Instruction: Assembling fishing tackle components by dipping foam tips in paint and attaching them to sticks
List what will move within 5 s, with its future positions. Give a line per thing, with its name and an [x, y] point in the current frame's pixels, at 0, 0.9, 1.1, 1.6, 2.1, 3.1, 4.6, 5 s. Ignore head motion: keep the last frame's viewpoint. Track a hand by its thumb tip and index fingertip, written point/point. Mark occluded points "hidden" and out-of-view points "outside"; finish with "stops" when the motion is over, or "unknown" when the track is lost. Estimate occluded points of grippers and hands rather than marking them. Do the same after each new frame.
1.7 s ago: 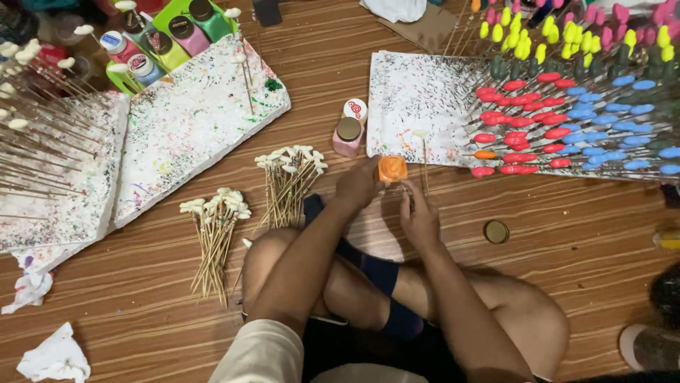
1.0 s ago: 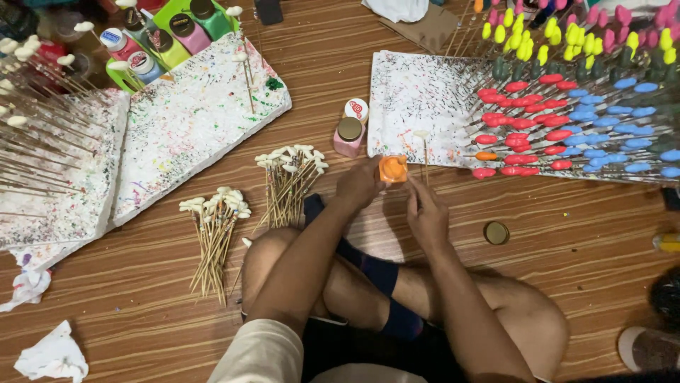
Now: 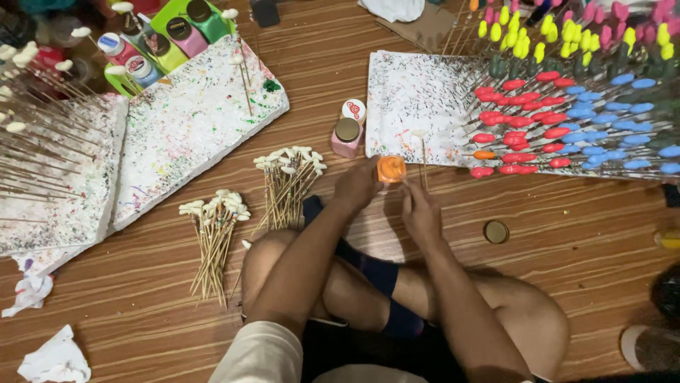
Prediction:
wooden stick with orange foam tip: [404, 179] [409, 176] [408, 174] [404, 180] [411, 174] [418, 168] [401, 154] [407, 155]
left hand: [380, 185]/[379, 159] [380, 185]/[377, 159] [380, 184]/[379, 159] [381, 184]/[379, 158] [382, 184]/[379, 157] [397, 187]/[401, 176] [406, 171]/[407, 155] [412, 179]/[410, 169]
right hand: [407, 194]/[401, 184] [412, 191]/[409, 180] [411, 189]/[406, 178] [408, 194]/[402, 182] [414, 190]/[410, 177] [421, 186]/[418, 172] [420, 196]/[416, 187] [423, 195]/[416, 186]

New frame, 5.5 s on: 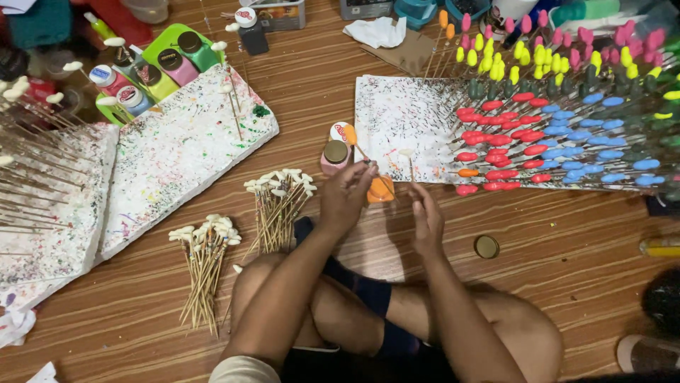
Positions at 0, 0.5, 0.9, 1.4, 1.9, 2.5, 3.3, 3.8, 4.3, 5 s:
wooden stick with orange foam tip: [365, 157] [352, 130] [392, 58] [417, 42] [419, 46] stops
left hand: [373, 172]/[373, 169] [358, 137]/[357, 132] [394, 65]/[395, 58] [416, 49]/[419, 43] [416, 55]/[419, 49] [414, 56]/[415, 53] [417, 60]/[417, 55] [393, 79]/[394, 73] [329, 160]/[334, 148] [319, 183]/[320, 189]
right hand: [417, 202]/[411, 185] [404, 165]/[420, 153] [416, 163]/[422, 143] [412, 168]/[421, 145] [410, 168]/[419, 144] [410, 167]/[420, 144] [409, 168]/[418, 143] [409, 169]/[411, 147] [409, 188]/[413, 176] [403, 191]/[408, 181]

